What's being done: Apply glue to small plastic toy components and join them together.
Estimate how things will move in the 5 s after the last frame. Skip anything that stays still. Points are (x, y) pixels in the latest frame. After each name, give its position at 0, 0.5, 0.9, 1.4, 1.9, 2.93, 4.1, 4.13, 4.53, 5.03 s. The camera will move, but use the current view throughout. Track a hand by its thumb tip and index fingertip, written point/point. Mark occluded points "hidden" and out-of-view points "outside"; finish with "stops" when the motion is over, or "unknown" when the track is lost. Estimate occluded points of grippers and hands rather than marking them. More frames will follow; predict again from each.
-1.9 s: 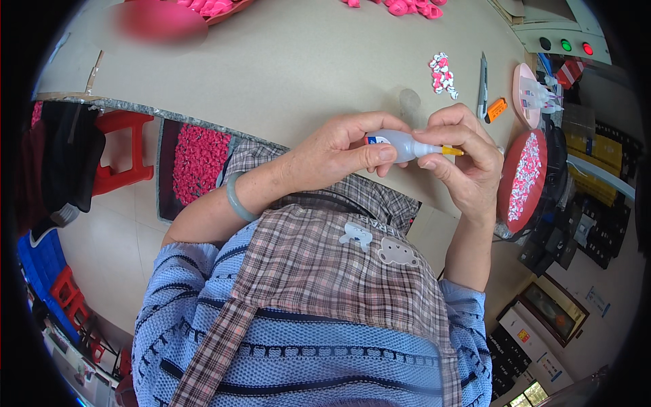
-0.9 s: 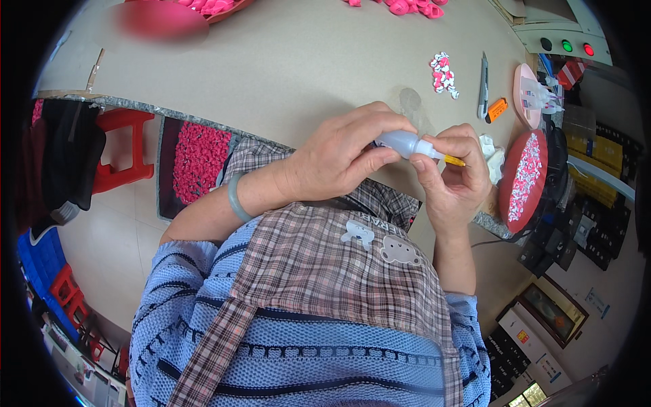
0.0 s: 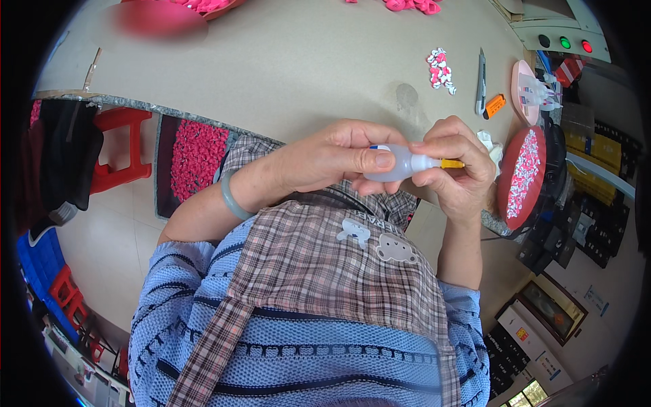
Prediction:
glue bottle with yellow nozzle: (402, 163) (408, 139) (399, 157) (406, 148) (409, 137) (374, 93) (368, 87) (373, 85) (378, 88) (408, 94)
left hand: (392, 162)/(412, 173) (401, 153)/(408, 122) (393, 144)/(413, 154) (404, 154)/(413, 156) (403, 151)/(412, 120) (375, 104)/(380, 82) (364, 113)/(370, 76) (369, 109)/(375, 73) (381, 115)/(374, 56) (366, 151)/(356, 79)
right hand: (404, 180)/(414, 145) (402, 155)/(427, 128) (409, 176)/(412, 136) (408, 162)/(421, 135) (410, 147)/(428, 126) (485, 164)/(493, 149) (560, 131)/(560, 122) (566, 139)/(565, 129) (467, 114)/(458, 97) (423, 101)/(393, 70)

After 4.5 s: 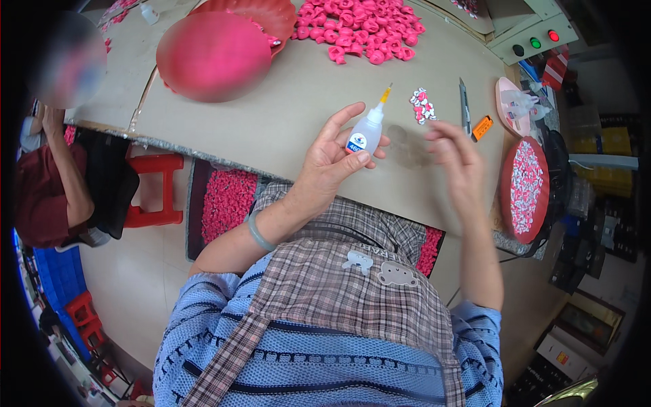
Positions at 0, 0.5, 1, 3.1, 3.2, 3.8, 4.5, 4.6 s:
glue bottle with yellow nozzle: (367, 131) (388, 131) (386, 118) (379, 121) (377, 122) (387, 121) (417, 129) (418, 135)
left hand: (370, 151)/(362, 106) (361, 180)/(348, 126) (356, 172)/(368, 144) (329, 90)/(337, 78) (328, 84)/(336, 71) (344, 63)/(349, 53) (347, 103)/(367, 95) (351, 108)/(368, 96)
right hand: (445, 139)/(436, 126) (398, 134)/(374, 115) (388, 124)/(371, 106) (373, 132)/(375, 117) (373, 131)/(376, 115) (377, 131)/(385, 112) (414, 136)/(414, 117) (419, 141)/(420, 121)

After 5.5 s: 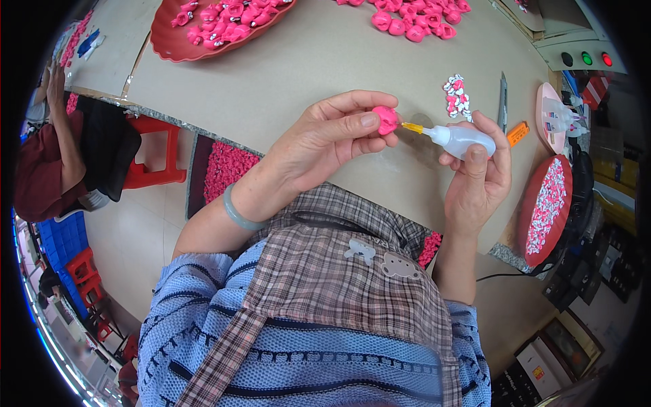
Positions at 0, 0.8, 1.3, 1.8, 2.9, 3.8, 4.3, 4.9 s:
glue bottle with yellow nozzle: (460, 139) (482, 161) (510, 197) (519, 199) (469, 156) (462, 167) (459, 169) (462, 174)
pink plastic toy head: (384, 120) (395, 65) (395, 65) (395, 65) (380, 80) (392, 148) stops
left hand: (370, 115)/(392, 99) (383, 75)/(406, 51) (521, 139)/(527, 128) (509, 132)/(515, 129) (382, 88)/(386, 69) (382, 140)/(399, 129) stops
right hand: (477, 142)/(476, 114) (501, 162)/(483, 139) (525, 199)/(516, 175) (532, 205)/(527, 180) (493, 157)/(478, 132) (484, 174)/(489, 139) (477, 174)/(485, 140) (471, 183)/(492, 154)

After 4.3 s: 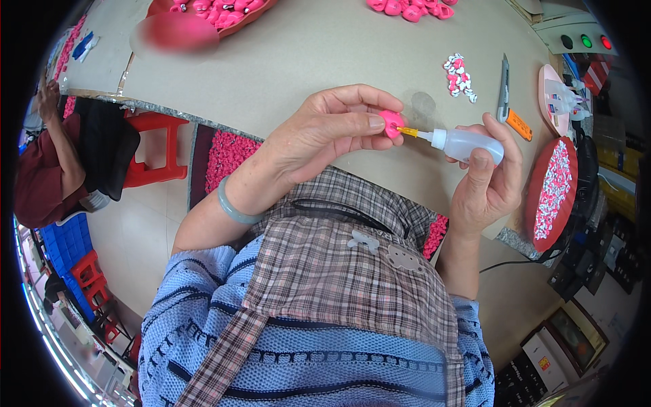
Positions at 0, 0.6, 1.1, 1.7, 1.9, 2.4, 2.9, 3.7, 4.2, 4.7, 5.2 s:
glue bottle with yellow nozzle: (463, 144) (467, 149) (463, 149) (463, 150) (459, 153) (457, 153) (473, 145) (469, 105) (471, 122) (469, 134) (473, 147)
right hand: (482, 147)/(489, 114) (476, 158)/(496, 129) (474, 161)/(498, 125) (464, 160)/(494, 132) (456, 161)/(493, 135) (455, 160)/(491, 132) (478, 153)/(501, 126) (462, 102)/(466, 92) (456, 121)/(462, 109) (439, 130)/(438, 121) (438, 144)/(432, 125)

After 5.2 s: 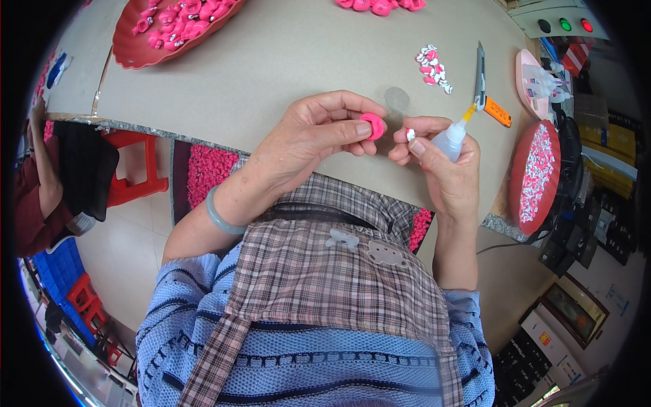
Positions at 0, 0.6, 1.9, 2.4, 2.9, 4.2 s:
glue bottle with yellow nozzle: (451, 140) (430, 157) (409, 171) (406, 172) (407, 172) (429, 154)
pink plastic toy head: (371, 126) (377, 135) (374, 137) (373, 140) (373, 140) (266, 34)
small white toy eye piece: (411, 134) (392, 138) (386, 138) (384, 139) (384, 138) (267, 32)
left hand: (369, 125)/(382, 114) (375, 132)/(386, 123) (379, 140)/(383, 125) (376, 141)/(381, 128) (376, 141)/(380, 127) (251, 27)/(270, 14)
right hand: (414, 140)/(406, 122) (388, 148)/(397, 129) (387, 150)/(396, 138) (385, 147)/(394, 138) (385, 150)/(393, 139) (397, 138)/(405, 128)

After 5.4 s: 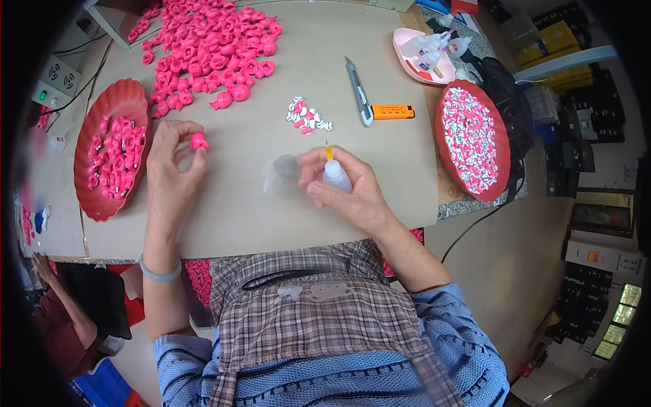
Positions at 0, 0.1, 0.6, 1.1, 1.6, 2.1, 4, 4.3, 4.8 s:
glue bottle with yellow nozzle: (336, 177) (327, 179) (328, 172) (331, 168) (325, 186) (321, 189) (318, 197) (316, 201) (313, 201)
pink plastic toy head: (198, 141) (208, 158) (254, 199) (262, 201) (265, 202) (268, 202) (265, 198) stops
left hand: (197, 145)/(197, 128) (210, 164)/(210, 148) (234, 180)/(261, 178) (242, 195)/(265, 182) (250, 202)/(265, 182) (252, 202)/(267, 183) (250, 200)/(264, 185) (251, 199)/(261, 181) (252, 200)/(261, 179)
right hand: (310, 187)/(305, 166) (317, 186)/(312, 155) (336, 170)/(327, 153) (342, 160)/(333, 130) (339, 184)/(336, 139) (331, 189)/(333, 141) (325, 209)/(339, 156) (320, 213)/(335, 159) (316, 213)/(331, 159)

